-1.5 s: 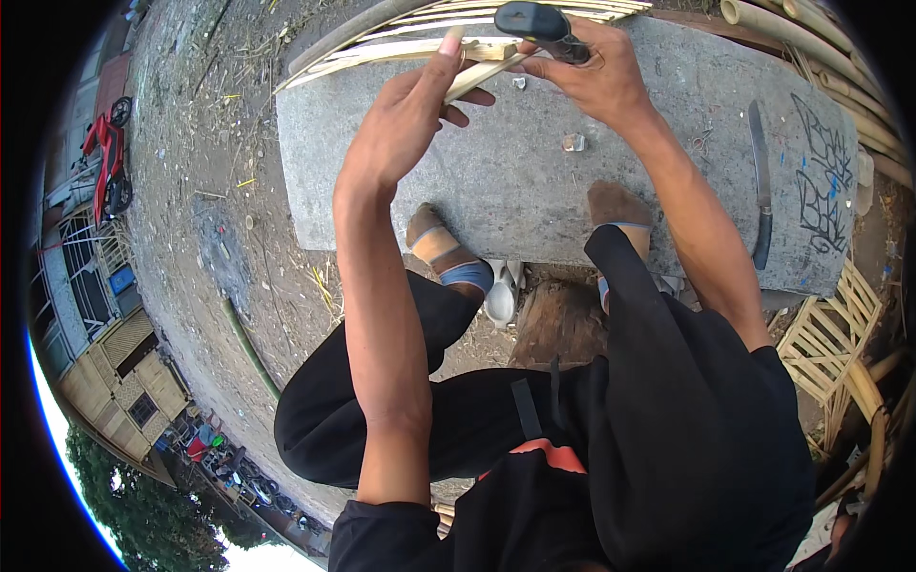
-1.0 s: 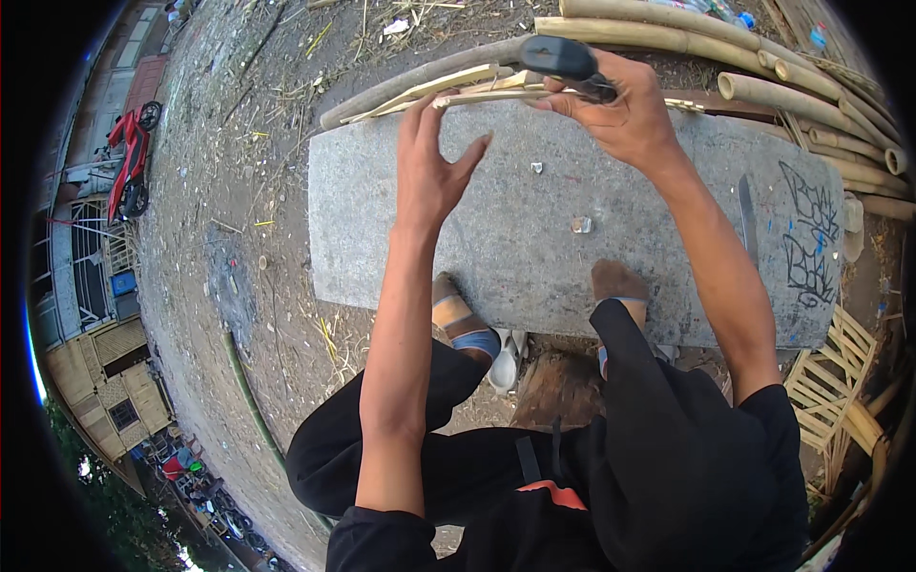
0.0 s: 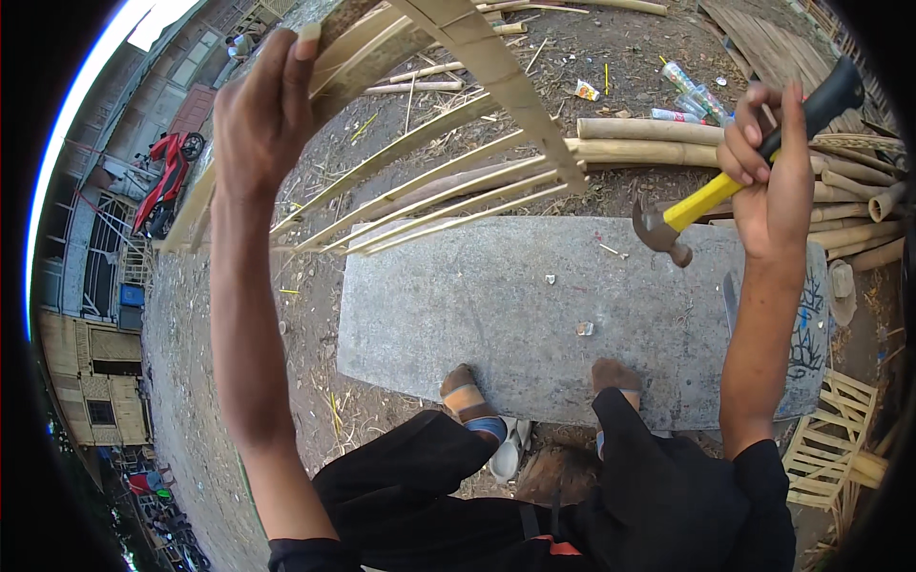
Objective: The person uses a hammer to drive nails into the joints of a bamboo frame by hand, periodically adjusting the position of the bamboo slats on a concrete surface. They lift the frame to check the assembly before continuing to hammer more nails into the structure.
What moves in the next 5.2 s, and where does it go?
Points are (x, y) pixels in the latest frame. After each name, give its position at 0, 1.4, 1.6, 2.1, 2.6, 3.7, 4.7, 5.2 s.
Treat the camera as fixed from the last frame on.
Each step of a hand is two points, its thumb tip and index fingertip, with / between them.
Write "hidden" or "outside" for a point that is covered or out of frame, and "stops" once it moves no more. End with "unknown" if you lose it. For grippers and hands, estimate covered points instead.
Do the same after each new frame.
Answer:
claw hammer with yellow and black handle: (730, 182) (703, 361) (692, 381) (676, 379) (661, 330) (627, 343) (634, 331) (620, 300)
slatted bamboo frame: (386, 136) (511, 281) (514, 278) (514, 278) (505, 283) (487, 287) (482, 299) (487, 297)
left hand: (325, 43)/(317, 59) (616, 270)/(603, 260) (624, 289)/(605, 269) (621, 285)/(608, 265) (613, 270)/(599, 276) (574, 259)/(570, 254) (564, 355)/(541, 348) (550, 361)/(529, 349)
right hand: (792, 89)/(747, 92) (717, 363)/(713, 356) (693, 416)/(690, 393) (673, 401)/(681, 386) (660, 352)/(668, 338) (629, 364)/(634, 353) (637, 354)/(641, 344) (607, 329)/(611, 316)

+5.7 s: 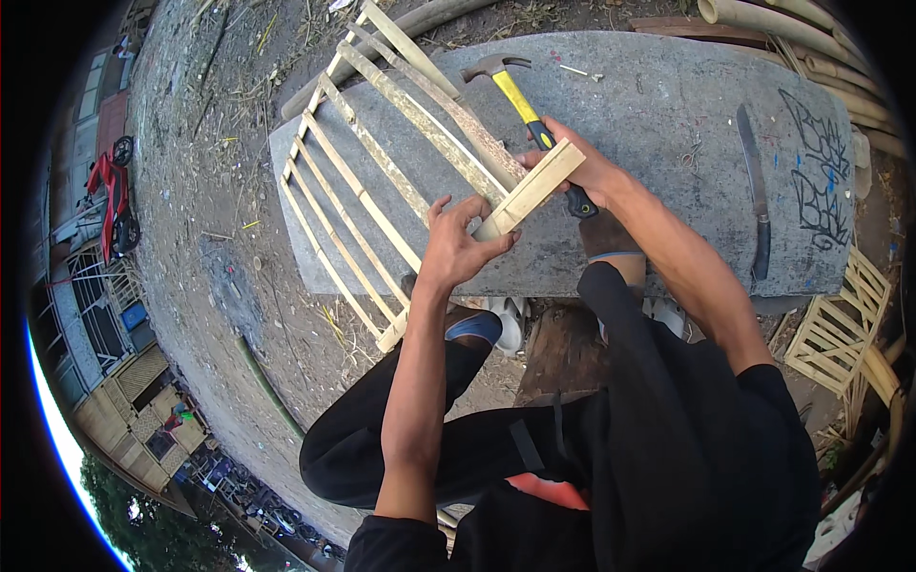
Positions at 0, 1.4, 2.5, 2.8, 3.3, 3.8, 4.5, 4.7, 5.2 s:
claw hammer with yellow and black handle: (534, 123) (623, 123) (614, 193) (615, 206) (622, 194) (623, 206) (613, 208) (639, 219) (615, 205)
left hand: (517, 241)/(488, 226) (530, 220)/(502, 212) (535, 211)/(507, 205) (539, 204)/(510, 199) (538, 210)/(507, 205) (538, 204)/(505, 203) stops
right hand: (528, 141)/(527, 139) (622, 150)/(624, 137) (635, 222)/(637, 200) (635, 228)/(637, 208) (642, 222)/(642, 205) (633, 233)/(634, 214) (626, 234)/(631, 214) (628, 231)/(630, 211) (628, 225)/(633, 205)

